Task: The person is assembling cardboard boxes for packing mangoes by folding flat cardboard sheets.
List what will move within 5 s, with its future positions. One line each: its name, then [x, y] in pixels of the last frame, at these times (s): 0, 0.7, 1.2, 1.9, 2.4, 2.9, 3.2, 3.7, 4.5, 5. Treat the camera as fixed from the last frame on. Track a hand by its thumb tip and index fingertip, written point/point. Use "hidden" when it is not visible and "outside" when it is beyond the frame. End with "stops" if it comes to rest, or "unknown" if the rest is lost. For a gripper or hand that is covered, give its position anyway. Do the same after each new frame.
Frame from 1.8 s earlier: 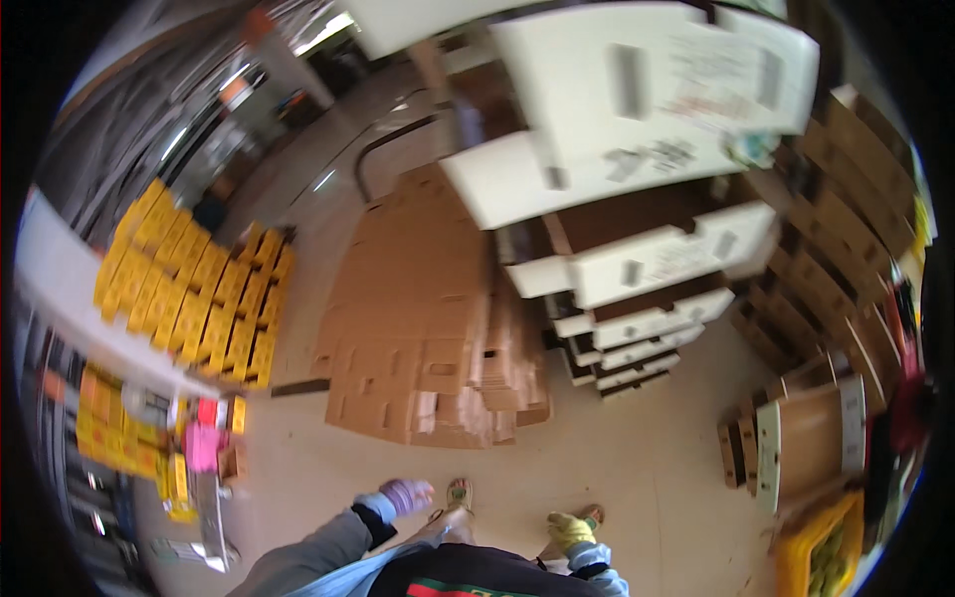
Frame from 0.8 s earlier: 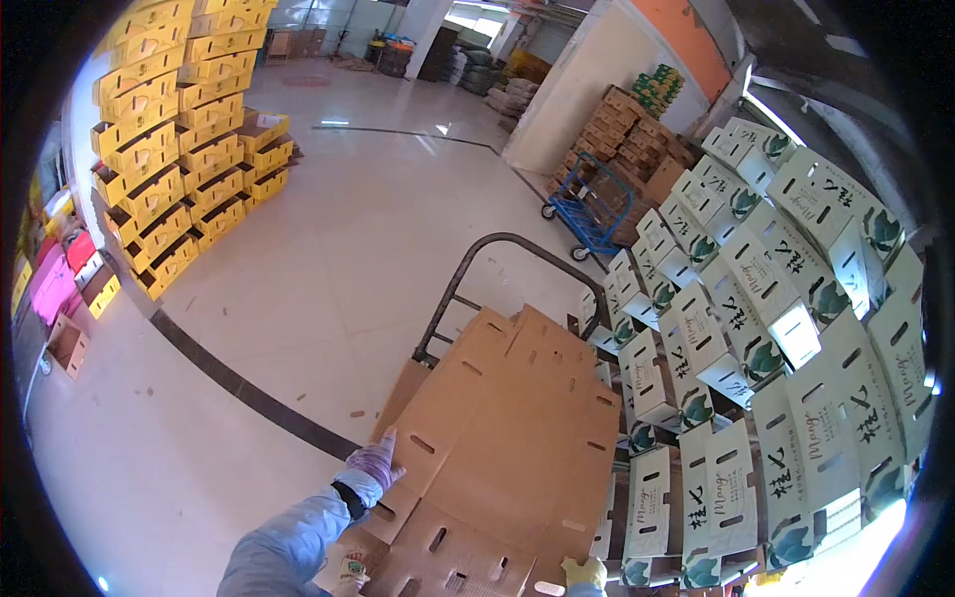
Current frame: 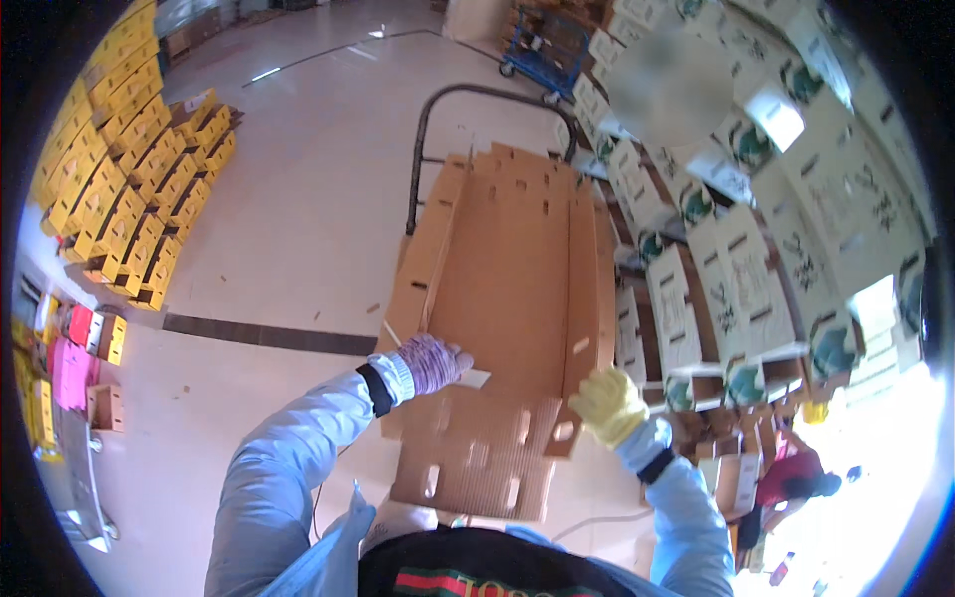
cardboard mango box: [500, 298] [523, 327] [526, 322] [554, 324] [561, 320] [551, 331] [547, 325] [538, 293] [555, 264] [562, 294]
left hand: [460, 381]/[455, 367] [525, 397]/[524, 385] [515, 421]/[523, 411] [530, 420]/[540, 409] [501, 339]/[492, 311] [442, 408]/[436, 364] [410, 373]/[417, 371] [451, 358]/[427, 346] [473, 437]/[490, 397] [473, 453]/[482, 409]
right hand: [582, 413]/[583, 404] [547, 511]/[567, 477] [614, 416]/[628, 402] [611, 495]/[624, 435] [595, 450]/[597, 424] [589, 437]/[594, 417] [578, 422]/[604, 389] [631, 428]/[650, 415] [545, 422]/[555, 402] [560, 428]/[567, 404]

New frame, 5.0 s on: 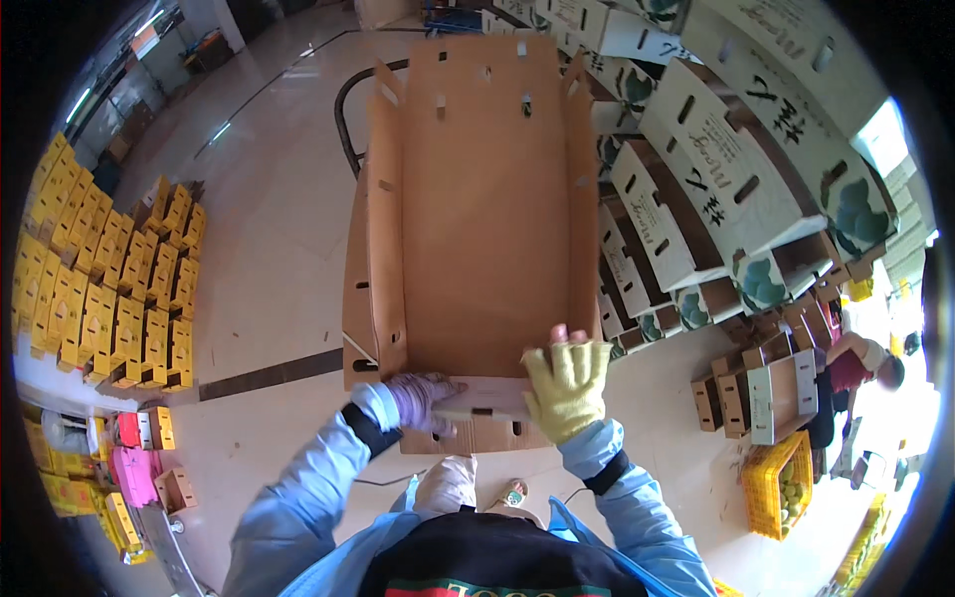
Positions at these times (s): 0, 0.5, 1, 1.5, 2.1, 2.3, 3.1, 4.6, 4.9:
cardboard mango box: [483, 239] [434, 297] [488, 365] [492, 349] [504, 316] [501, 308] [489, 271] [659, 469] [732, 495]
left hand: [453, 436]/[459, 384] [520, 343]/[517, 323] [436, 474]/[425, 463] [454, 432]/[446, 394] [515, 414]/[517, 396] [524, 409]/[520, 393] [455, 402]/[435, 347] [524, 518]/[534, 505] [543, 480]/[552, 467]
right hand: [531, 390]/[528, 362] [460, 519]/[449, 500] [618, 380]/[634, 350] [576, 454]/[566, 431] [549, 496]/[572, 469] [618, 504]/[629, 437] [533, 362]/[546, 358] [586, 555]/[586, 539] [663, 535]/[674, 522]

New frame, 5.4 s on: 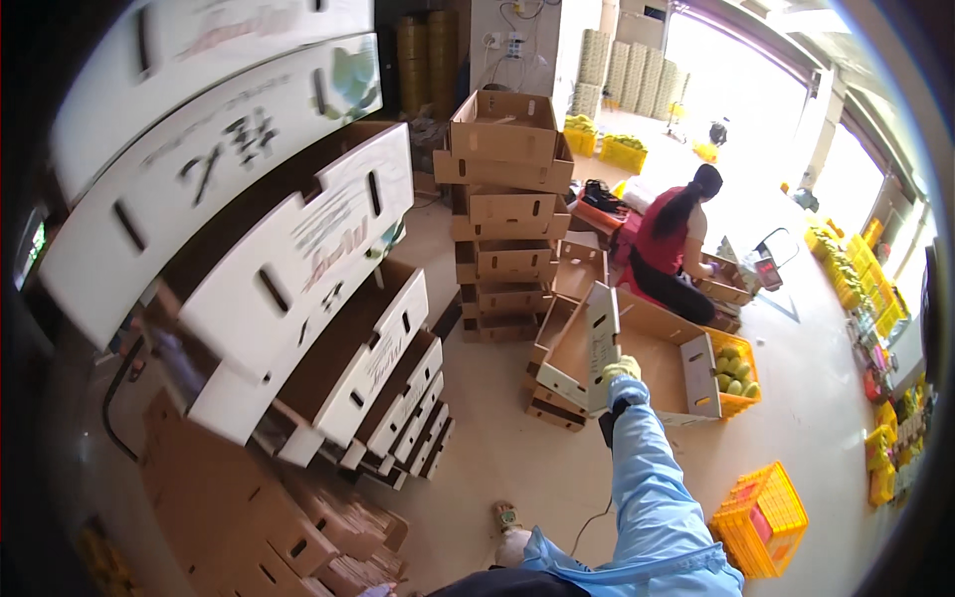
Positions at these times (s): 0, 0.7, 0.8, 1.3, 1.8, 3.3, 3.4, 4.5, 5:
cardboard mango box: [654, 358] [593, 334] stops
cardboard mango box: [231, 515] [231, 515] [231, 515] [231, 515] [197, 519] [205, 568] [208, 554] [195, 531] [190, 515]
left hand: [394, 589]/[393, 580] [419, 589]/[416, 583] [402, 588]/[400, 582] outside outside outside outside outside/[201, 596] outside
right hand: [585, 373]/[589, 371] [528, 412]/[526, 397] [516, 452]/[512, 440] [330, 525]/[323, 509] [302, 510]/[309, 485] [305, 585]/[304, 577] [307, 581]/[309, 575] [268, 583]/[273, 553] [250, 563]/[230, 537]

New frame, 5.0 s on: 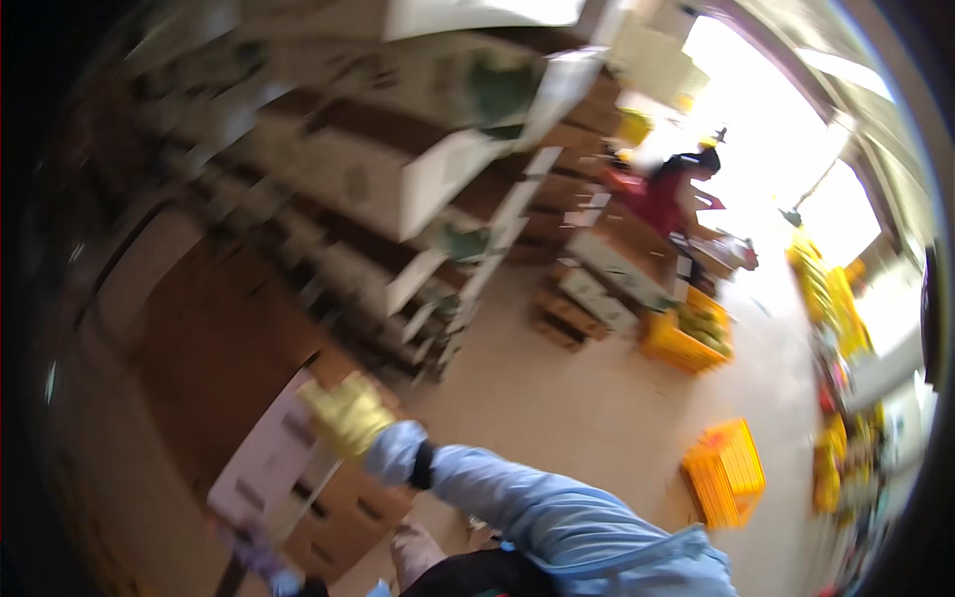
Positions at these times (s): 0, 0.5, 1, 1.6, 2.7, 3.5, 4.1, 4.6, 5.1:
cardboard mango box: [239, 373] [215, 376] [220, 409] [259, 451] [269, 450] [272, 421] [226, 412] [224, 421] [325, 483]
left hand: [240, 511]/[216, 500] [343, 536]/[310, 502] [292, 480]/[266, 451] [361, 516]/[350, 510] [356, 524]/[329, 484] [352, 494]/[348, 493] [321, 515]/[266, 486] [325, 530]/[308, 500] [396, 589]/[382, 566]
right hand: [321, 429]/[302, 394] [375, 503]/[337, 472] [358, 513]/[329, 482] [468, 461]/[453, 449] [396, 482]/[388, 469] [407, 484]/[369, 453] [348, 424]/[343, 388] [343, 482]/[320, 463] [418, 524]/[410, 522]

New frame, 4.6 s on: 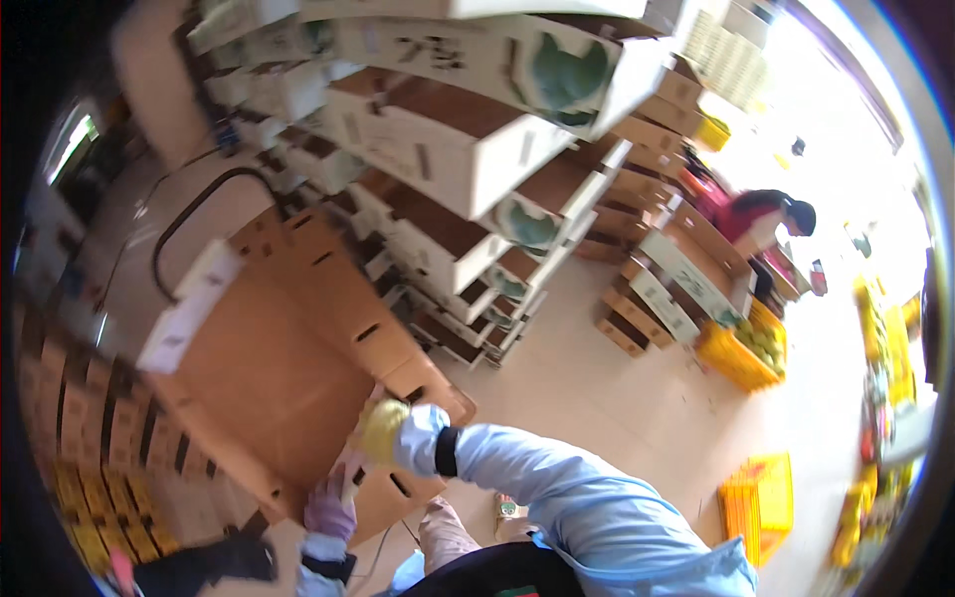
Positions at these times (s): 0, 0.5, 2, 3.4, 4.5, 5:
cardboard mango box: [269, 381] [365, 455] [727, 233] [718, 248] stops
cardboard mango box: hidden [308, 374] [308, 374] [308, 374] [299, 391] [299, 391]
left hand: [351, 498]/[340, 467] [406, 565]/[398, 541] [477, 457]/[475, 444] [268, 503]/[245, 496] [294, 499]/[280, 486] [386, 458]/[372, 435]
right hand: [378, 454]/[359, 433] [443, 506]/[437, 503] [715, 295]/[721, 277] [474, 387]/[473, 371] [423, 408]/[416, 396] [407, 438]/[398, 429]

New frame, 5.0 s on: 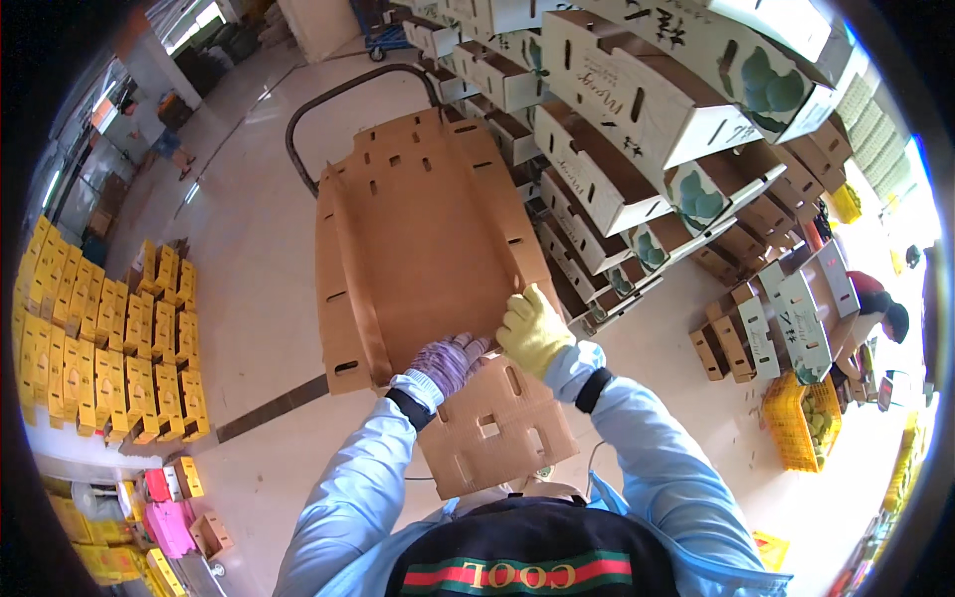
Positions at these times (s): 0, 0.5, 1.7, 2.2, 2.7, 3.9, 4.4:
cardboard mango box: [428, 269] [446, 257] [418, 246] [401, 233] [412, 272] [440, 298] [439, 290]
left hand: [484, 363]/[478, 337] [479, 356]/[475, 345] [431, 368]/[410, 319] [436, 415]/[448, 374] [365, 342]/[330, 323] [448, 397]/[430, 361] [484, 391]/[482, 354]
right hand: [514, 349]/[510, 338] [574, 392]/[568, 326] [489, 353]/[461, 311] [506, 387]/[485, 374] [460, 388]/[476, 337] [576, 369]/[575, 332] [516, 371]/[518, 353]

